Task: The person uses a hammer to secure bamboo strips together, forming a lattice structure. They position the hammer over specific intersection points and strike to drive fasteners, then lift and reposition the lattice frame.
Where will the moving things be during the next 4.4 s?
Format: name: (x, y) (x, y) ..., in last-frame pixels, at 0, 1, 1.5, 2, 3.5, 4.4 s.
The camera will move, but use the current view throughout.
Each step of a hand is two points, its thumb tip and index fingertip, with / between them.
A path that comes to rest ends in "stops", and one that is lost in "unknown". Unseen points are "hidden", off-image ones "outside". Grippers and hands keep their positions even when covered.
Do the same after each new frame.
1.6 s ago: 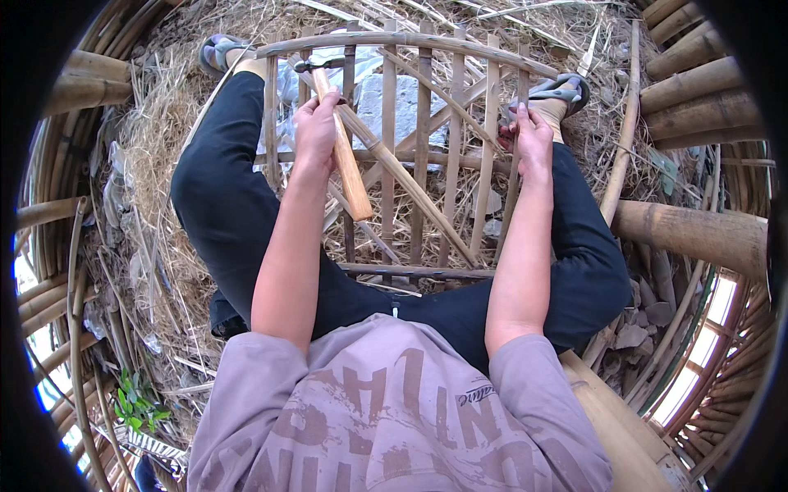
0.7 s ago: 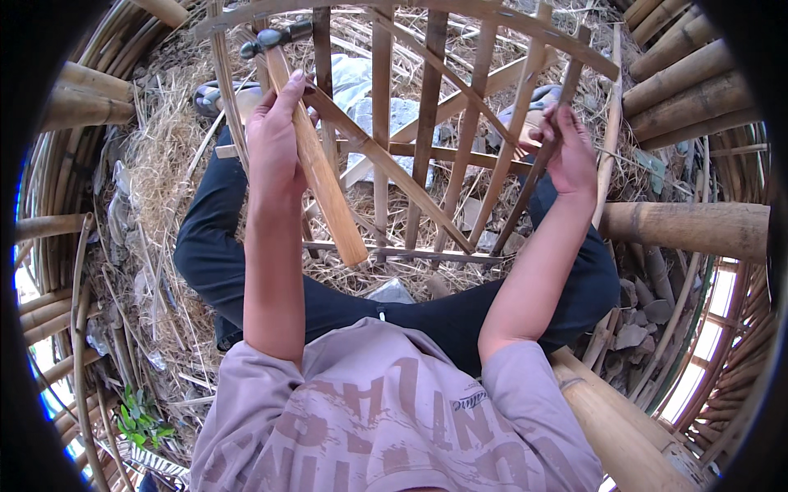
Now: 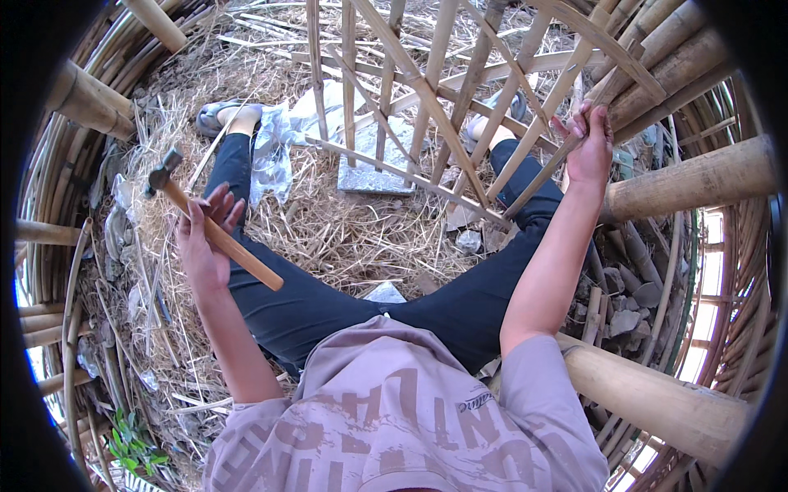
ball-peen hammer with wooden handle: (212, 229) (288, 236) (287, 237) (281, 232) (254, 242) (270, 220)
bamboo lattice frame: (474, 92) (473, 51) (480, 59) (471, 51) (335, 168) (352, 152)
left hand: (189, 201)/(205, 204) (281, 209)/(285, 220) (273, 208)/(282, 219) (267, 209)/(276, 219) (269, 219)/(254, 229) (289, 202)/(272, 209)
right hand: (598, 106)/(581, 109) (575, 101)/(556, 101) (571, 109)/(547, 105) (509, 103)/(479, 99) (373, 122)/(384, 116) (397, 92)/(410, 102)

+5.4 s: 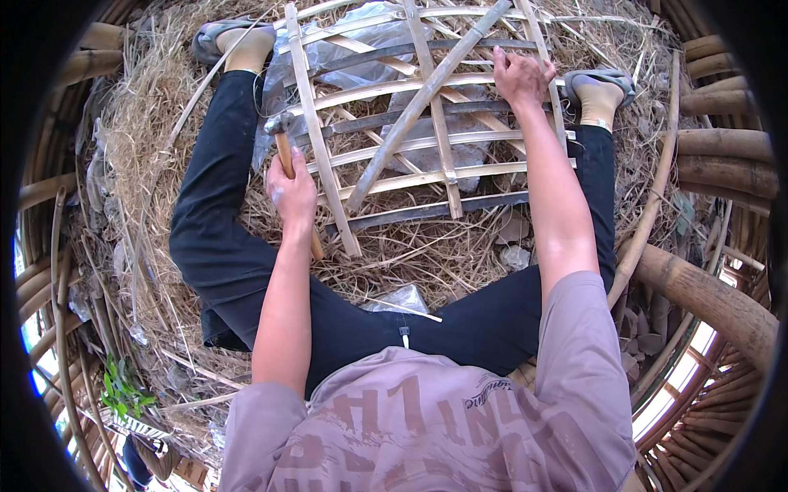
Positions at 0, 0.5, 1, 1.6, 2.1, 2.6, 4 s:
ball-peen hammer with wooden handle: (293, 182) (307, 169) (347, 191) (507, 186) (507, 176) (447, 205) (449, 196)
bamboo lattice frame: (425, 118) (441, 93) (447, 78) (447, 78) (445, 77) (443, 77) hidden
left hand: (295, 150)/(294, 160) (316, 146)/(315, 145) (350, 164)/(356, 159) (379, 111)/(362, 77) (400, 132)/(378, 94) (395, 128)/(379, 93) unknown
right hand: (495, 47)/(503, 59) (508, 42)/(519, 58) (419, 158)/(422, 152) (495, 180)/(497, 193) (498, 169)/(501, 179) (443, 202)/(437, 198) (439, 199)/(435, 197)

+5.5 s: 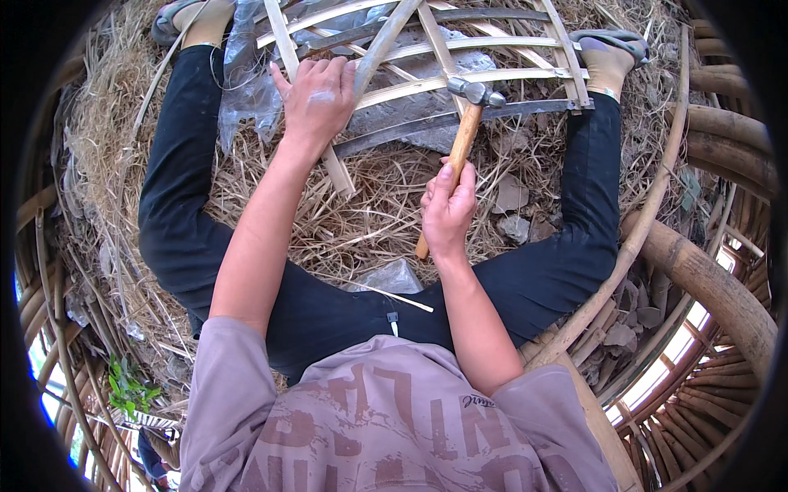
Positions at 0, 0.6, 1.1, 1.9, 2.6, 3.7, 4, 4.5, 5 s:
ball-peen hammer with wooden handle: (456, 164) (452, 164) (468, 161) (434, 150) (427, 158) (476, 134) (468, 128) (488, 127) (488, 125)
left hand: (355, 66)/(346, 63) (372, 73)/(353, 65) (375, 73)/(357, 64) (373, 73)/(356, 64) (374, 76)/(355, 68) (375, 76)/(357, 68) (379, 73)/(360, 72) (392, 79)/(362, 69) (389, 78)/(367, 65)
right hand: (446, 166)/(440, 164) (443, 163)/(438, 162) (455, 163)/(448, 165) (433, 159)/(440, 156) (422, 172)/(432, 165) (464, 150)/(474, 146) (464, 145)/(470, 142) (482, 134)/(488, 126) (480, 132)/(485, 121)

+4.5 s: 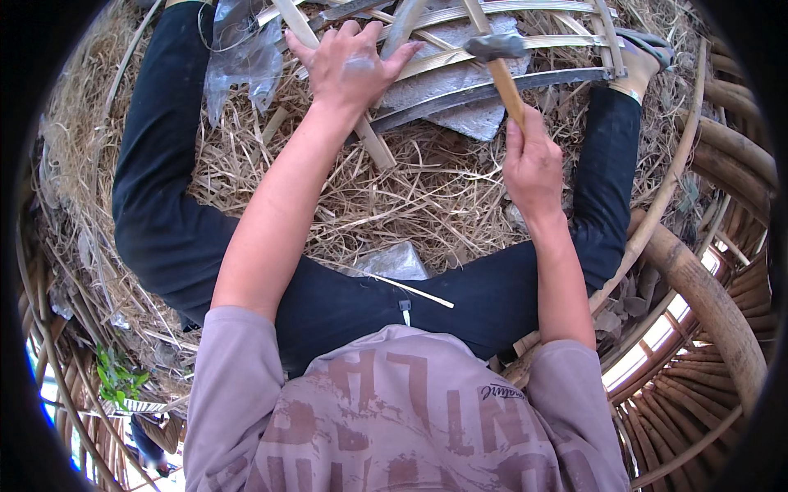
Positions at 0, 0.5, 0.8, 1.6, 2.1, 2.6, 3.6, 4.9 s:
ball-peen hammer with wooden handle: (517, 113) (518, 112) (501, 110) (507, 110) (497, 110) (501, 113) (559, 126) (615, 142)
bamboo lattice frame: (458, 20) (455, 21) (454, 24) (457, 27) (455, 29) (460, 30) outside (499, 21)
left hand: (412, 48)/(376, 34) (408, 46)/(381, 30) (411, 45)/(378, 28) (414, 40)/(384, 32) (415, 38)/(386, 30) (415, 37)/(388, 30) (392, 45)/(352, 33) (469, 93)/(425, 82)
right hand: (511, 121)/(517, 112) (509, 118)/(515, 107) (498, 119)/(502, 107) (502, 120)/(507, 99) (494, 126)/(499, 101) (497, 125)/(500, 99) (550, 119)/(545, 105) (610, 133)/(608, 114)

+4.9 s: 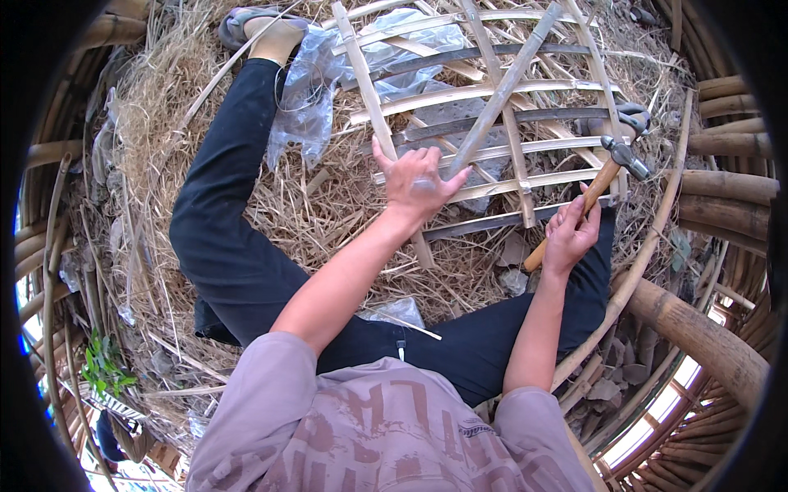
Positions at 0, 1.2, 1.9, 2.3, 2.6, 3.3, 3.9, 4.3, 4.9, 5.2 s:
ball-peen hammer with wooden handle: (585, 204) (564, 204) (603, 339) (562, 295) (544, 266) (508, 182) (512, 209) (454, 269) (329, 381) (333, 362)
bamboo lattice frame: (492, 113) (516, 114) (502, 100) (492, 105) (498, 105) (503, 86) (508, 109) (509, 115) (514, 128) (512, 132)
left hand: (468, 173)/(436, 163) (502, 190)/(477, 176) (507, 186)/(486, 166) (486, 182)/(474, 147) (462, 152)/(402, 101) (464, 163)/(404, 111) (468, 161)/(409, 108) (465, 160)/(410, 105) stops
right hand: (579, 196)/(579, 182) (556, 195)/(552, 197) (594, 333)/(596, 318) (553, 292)/(551, 282) (536, 261)/(533, 254) (505, 178)/(498, 171) (483, 207)/(490, 199) (396, 298)/(433, 271) (329, 394)/(320, 364) (333, 389)/(325, 363)

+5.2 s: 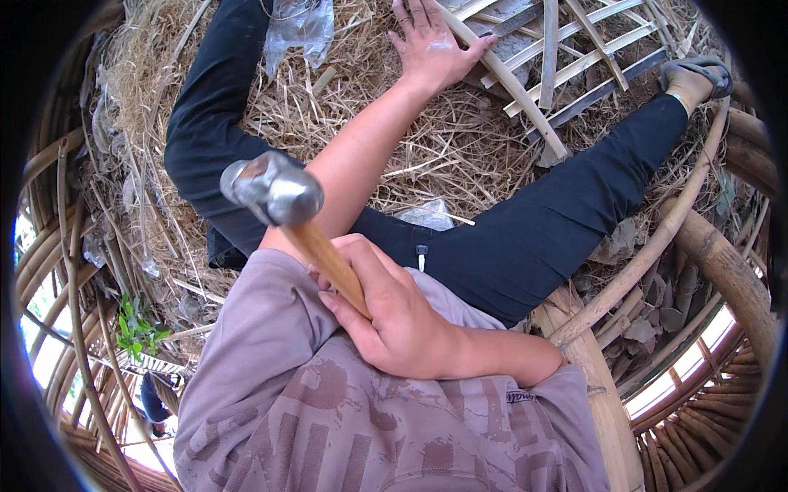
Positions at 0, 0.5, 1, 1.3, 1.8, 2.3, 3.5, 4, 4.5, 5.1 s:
ball-peen hammer with wooden handle: (335, 268) (310, 258) (518, 155) (504, 159) (471, 205) (514, 192) (524, 65) (543, 58) (511, 62) (521, 60)
bamboo lattice frame: (544, 17) (544, 11) (543, 5) (544, 7) (540, 9) outside stops
right hand: (336, 304)/(323, 269) (304, 299)/(281, 269) (492, 149)/(502, 136) (485, 156)/(482, 145) (445, 211)/(436, 195) (488, 195)/(492, 189) (523, 70)/(516, 45) (539, 62)/(532, 36) (510, 65)/(503, 38) (522, 61)/(517, 38)

